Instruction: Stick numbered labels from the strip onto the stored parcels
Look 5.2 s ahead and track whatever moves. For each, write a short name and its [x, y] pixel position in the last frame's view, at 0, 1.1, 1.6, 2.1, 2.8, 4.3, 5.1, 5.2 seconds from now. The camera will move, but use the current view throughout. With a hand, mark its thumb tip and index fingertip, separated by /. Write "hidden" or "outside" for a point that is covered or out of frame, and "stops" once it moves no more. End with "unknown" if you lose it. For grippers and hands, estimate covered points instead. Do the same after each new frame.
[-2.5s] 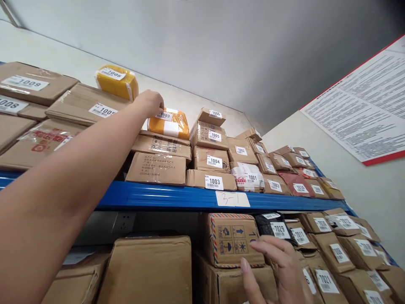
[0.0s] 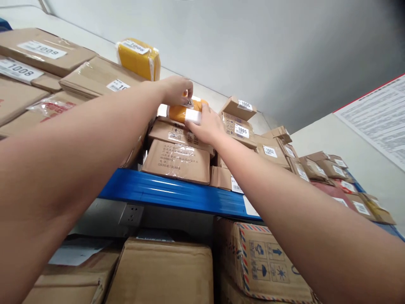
white label numbered 1003: [189, 102] [187, 100] [203, 81] [230, 51] [273, 255] [266, 255] stops
white label numbered 1004: [77, 119] [77, 119] [77, 119] [77, 119] [77, 119] [77, 119] [69, 119] [60, 115]
left hand: [189, 100]/[190, 99] [181, 109]/[193, 96] unknown
right hand: [187, 121]/[199, 105] [186, 99]/[188, 100] unknown

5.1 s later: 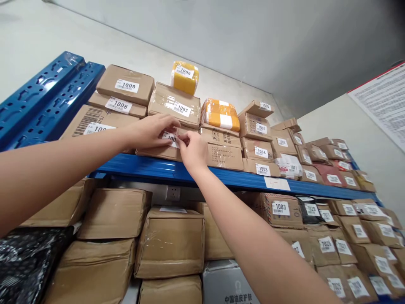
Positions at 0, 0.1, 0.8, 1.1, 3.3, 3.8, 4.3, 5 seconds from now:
white label numbered 1004: [171, 139] [171, 139] [168, 142] [230, 194] hidden hidden outside outside
white label numbered 1005: [178, 107] [178, 107] [178, 107] [178, 107] hidden hidden hidden [232, 236]
left hand: [173, 140]/[179, 133] [173, 143]/[180, 124] [176, 156]/[180, 116] [178, 154]/[180, 120] unknown
right hand: [179, 139]/[179, 141] [179, 138]/[178, 143] [173, 145]/[170, 154] [233, 205]/[237, 209] [180, 113]/[189, 109] unknown

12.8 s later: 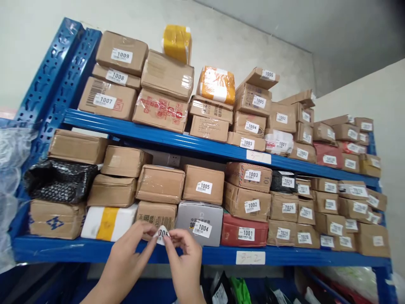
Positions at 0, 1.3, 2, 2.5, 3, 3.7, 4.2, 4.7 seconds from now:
white label numbered 1006: [163, 235] hidden [152, 225] stops
white label numbered 1007: [104, 101] [104, 101] [110, 102] [108, 111] [166, 189] stops
left hand: [157, 235]/[158, 234] [98, 105]/[97, 102] [94, 104]/[102, 106] [107, 114]/[109, 115] [160, 188]/[155, 190] [164, 194]/[155, 182] [159, 202]/[163, 197] unknown

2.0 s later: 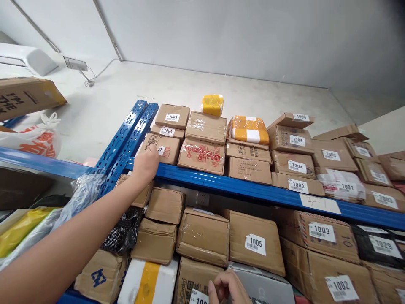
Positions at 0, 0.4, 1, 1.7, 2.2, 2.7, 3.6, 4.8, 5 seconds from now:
white label numbered 1007: [161, 150] [160, 158] [209, 243] [209, 243] [211, 245] [210, 242] stops
left hand: [151, 153]/[154, 153] [160, 161]/[161, 161] [203, 241]/[198, 244] [208, 250]/[198, 232] [205, 262]/[208, 256] unknown

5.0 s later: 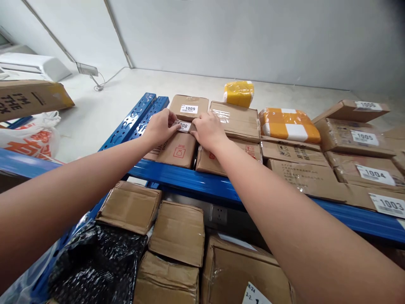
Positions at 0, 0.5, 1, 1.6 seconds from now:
white label numbered 1008: [182, 126] [190, 129] [248, 233] outside
left hand: [178, 124]/[176, 121] [184, 129]/[184, 130] [243, 235]/[245, 221] outside
right hand: [192, 130]/[193, 126] [195, 129]/[194, 127] [245, 230]/[238, 209] outside

